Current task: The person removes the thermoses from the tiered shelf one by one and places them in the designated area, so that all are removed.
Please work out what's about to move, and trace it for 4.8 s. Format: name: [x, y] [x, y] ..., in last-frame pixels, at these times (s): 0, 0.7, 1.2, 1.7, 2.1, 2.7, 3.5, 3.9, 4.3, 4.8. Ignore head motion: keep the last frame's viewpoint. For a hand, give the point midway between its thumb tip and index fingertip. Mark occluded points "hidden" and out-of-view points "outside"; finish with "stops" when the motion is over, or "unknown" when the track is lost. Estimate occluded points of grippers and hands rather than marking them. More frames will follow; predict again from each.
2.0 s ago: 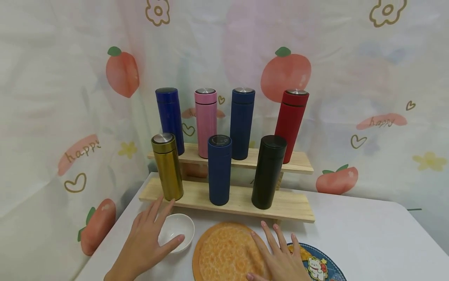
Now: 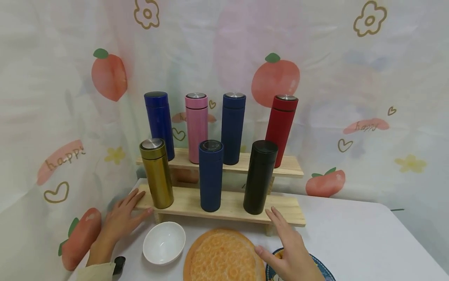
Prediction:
black thermos: [260, 178] [260, 178] [259, 178] [262, 178] [279, 174] [316, 170] [324, 177] [321, 183] [316, 182] [315, 181]
right hand: [266, 224] [277, 176] [267, 178] [268, 180] [287, 176] [319, 173] [328, 177] [325, 183] [320, 184] [318, 184]

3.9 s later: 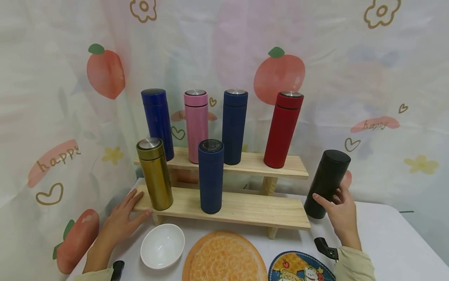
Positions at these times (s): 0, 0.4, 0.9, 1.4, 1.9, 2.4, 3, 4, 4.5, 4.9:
right hand: [330, 184] [325, 185] [324, 185] [325, 185] [324, 187] [339, 177] [341, 164] [239, 178] [223, 176] [219, 176]

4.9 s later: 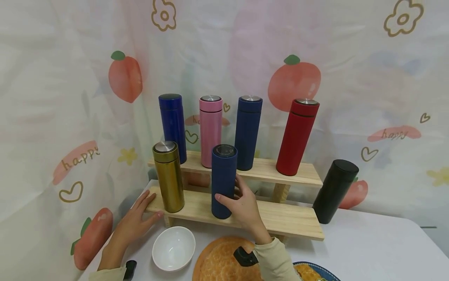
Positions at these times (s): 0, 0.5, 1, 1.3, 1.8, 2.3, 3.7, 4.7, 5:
navy thermos with dark lid top: [223, 182] [227, 183] [245, 183] [261, 185] [284, 188] [312, 188] [370, 201] [364, 196] [363, 196]
right hand: [231, 180] [236, 182] [256, 184] [271, 186] [294, 188] [320, 189] [377, 201] [371, 195] [369, 195]

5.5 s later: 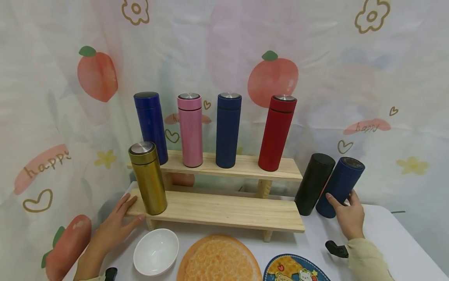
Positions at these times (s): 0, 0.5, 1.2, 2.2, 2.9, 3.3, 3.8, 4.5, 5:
right hand: [346, 188] [352, 190] [356, 184] [303, 184] [252, 187] [230, 188] [206, 189] [178, 178] [162, 172]

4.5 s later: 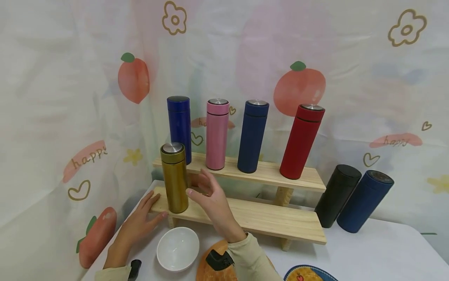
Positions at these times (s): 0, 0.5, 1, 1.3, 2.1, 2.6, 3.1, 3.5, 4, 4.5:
gold thermos: [175, 178] [176, 179] [176, 179] [178, 179] [205, 179] [223, 182] [245, 185] [264, 188] [289, 190] [318, 197]
right hand: [203, 178] [188, 172] [183, 171] [184, 171] [212, 171] [232, 175] [254, 178] [272, 181] [297, 184] [327, 190]

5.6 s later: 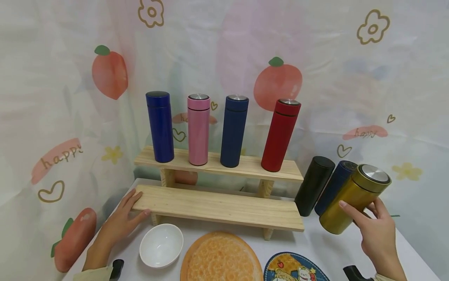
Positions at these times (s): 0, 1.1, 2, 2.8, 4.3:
gold thermos: [354, 199] [373, 203] [367, 197] [364, 195] [355, 208]
right hand: [359, 190] [377, 196] [370, 191] [377, 191] [363, 141]

